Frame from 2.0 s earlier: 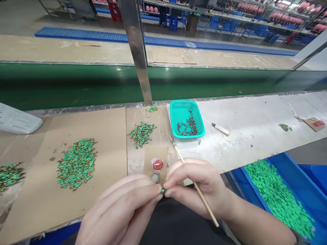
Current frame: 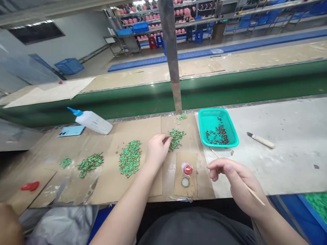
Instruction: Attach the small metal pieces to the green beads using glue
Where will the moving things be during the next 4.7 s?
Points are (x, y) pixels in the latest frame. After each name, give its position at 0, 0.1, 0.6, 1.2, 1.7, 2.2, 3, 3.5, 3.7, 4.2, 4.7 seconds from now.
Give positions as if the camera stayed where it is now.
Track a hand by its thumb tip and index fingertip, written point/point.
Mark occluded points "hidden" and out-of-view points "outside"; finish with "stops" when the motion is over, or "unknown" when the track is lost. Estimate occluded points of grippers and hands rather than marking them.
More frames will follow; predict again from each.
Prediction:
thin wooden glue brush: (237, 176) (240, 178) (241, 173) (222, 157) (211, 157) (211, 160) (220, 173) (230, 178) stops
small green bead: hidden hidden hidden (144, 151) (162, 170) (174, 178) (184, 189) stops
left hand: (171, 137)/(167, 133) (163, 137)/(159, 133) (141, 142)/(139, 139) (149, 150)/(142, 148) (167, 175)/(164, 171) (174, 178)/(173, 181) (183, 186)/(182, 193) stops
right hand: (223, 162)/(207, 170) (231, 164)/(210, 169) (225, 158)/(220, 164) (211, 158)/(207, 160) (202, 157)/(201, 162) (204, 160)/(203, 164) (203, 177)/(202, 179) (202, 187)/(201, 188) (204, 185)/(201, 186) stops

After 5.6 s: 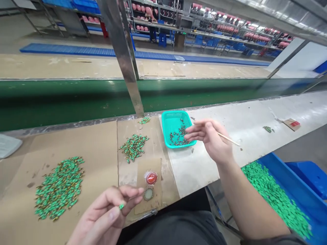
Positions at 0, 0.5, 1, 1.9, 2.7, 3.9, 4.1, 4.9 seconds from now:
thin wooden glue brush: (216, 132) (175, 128) (177, 128) (178, 196) (182, 197) (178, 207) (176, 215) (177, 229)
small green bead: hidden hidden (125, 205) (146, 210) (146, 209) (148, 213) (145, 220) (146, 234)
tiny bronze metal cap: hidden hidden hidden (149, 208) (150, 207) (150, 210) (147, 217) (148, 231)
right hand: (201, 123)/(187, 127) (168, 135)/(169, 131) (169, 134)/(169, 135) (151, 207)/(149, 219) (153, 205)/(150, 209) (151, 215)/(149, 223) (148, 221)/(146, 229) (149, 231)/(148, 242)

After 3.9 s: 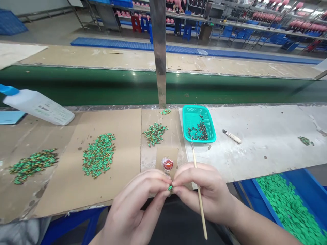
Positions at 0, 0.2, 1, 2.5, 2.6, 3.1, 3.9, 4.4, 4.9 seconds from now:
thin wooden glue brush: (198, 189) (196, 196) (193, 208) (208, 158) (208, 156) (192, 153) (200, 167) (201, 168) (207, 172)
small green bead: (170, 188) (167, 193) (166, 205) hidden hidden hidden hidden hidden hidden
small green bead: hidden hidden hidden hidden hidden (146, 165) (163, 183) (164, 184) (166, 185)
tiny bronze metal cap: (172, 186) (168, 191) (168, 203) hidden hidden hidden hidden hidden hidden
left hand: (162, 190)/(171, 193) (159, 193)/(168, 200) (160, 207)/(164, 218) (118, 130)/(113, 133) (121, 134)/(115, 136) (151, 165)/(145, 167) (164, 180)/(164, 189) stops
right hand: (173, 190)/(171, 195) (169, 194)/(169, 199) (168, 203)/(168, 211) (198, 155)/(191, 156) (195, 154)/(187, 156) (182, 153)/(183, 159) (190, 167)/(190, 173) (186, 171)/(186, 175) (183, 180)/(184, 182)

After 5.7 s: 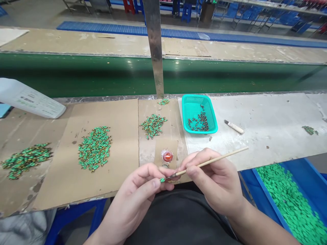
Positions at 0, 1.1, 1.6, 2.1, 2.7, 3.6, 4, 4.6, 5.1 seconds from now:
thin wooden glue brush: (207, 163) (240, 125) (192, 113) (200, 115) (201, 171) (198, 172) (203, 179) (201, 182) (200, 183)
small green bead: (162, 180) (153, 168) (154, 168) (155, 168) (169, 174) (170, 175) (171, 180) stops
tiny bronze metal cap: hidden hidden hidden hidden (173, 173) (172, 174) (174, 179) stops
left hand: (162, 177)/(162, 184) (155, 169)/(152, 174) unknown
right hand: (184, 169)/(187, 175) (228, 112)/(209, 118) (183, 119)/(185, 116) (187, 118)/(187, 122) (175, 175)/(174, 175) (172, 175)/(169, 178) (172, 183)/(173, 183) stops

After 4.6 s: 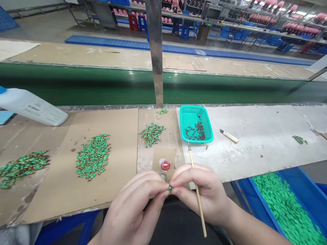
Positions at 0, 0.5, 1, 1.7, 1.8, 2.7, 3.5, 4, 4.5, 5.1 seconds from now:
thin wooden glue brush: (197, 190) (197, 191) (196, 189) (205, 167) (205, 167) (215, 172) (209, 171) hidden hidden (188, 154)
left hand: (159, 191)/(169, 195) (161, 189)/(170, 194) (161, 189)/(170, 195) (150, 142)/(152, 146) (150, 132)/(147, 133) (110, 136)/(108, 131) unknown
right hand: (169, 190)/(171, 193) (171, 190)/(170, 192) (170, 190)/(171, 192) (185, 160)/(183, 164) (187, 160)/(185, 166) (207, 159)/(192, 162) (198, 162)/(188, 165) unknown

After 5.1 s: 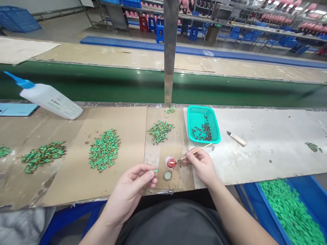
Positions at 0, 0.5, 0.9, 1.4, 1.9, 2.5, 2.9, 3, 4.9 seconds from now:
thin wooden glue brush: (195, 152) (198, 154) (203, 162) (204, 165) (208, 168) (211, 170) (212, 169) (212, 169) (199, 122)
small green bead: (156, 171) (161, 170) (167, 177) (168, 179) (168, 181) (169, 182) (168, 183) (168, 184) hidden
left hand: (159, 173)/(154, 170) (165, 170)/(160, 173) (168, 173)/(166, 182) (170, 175)/(168, 184) (168, 177)/(168, 185) stops
right hand: (186, 152)/(187, 158) (190, 152)/(190, 159) (191, 162)/(191, 170) (188, 168)/(188, 172) (191, 171)/(190, 176) (189, 175)/(189, 178) (192, 174)/(191, 177) (193, 173)/(191, 177) (191, 126)/(192, 123)

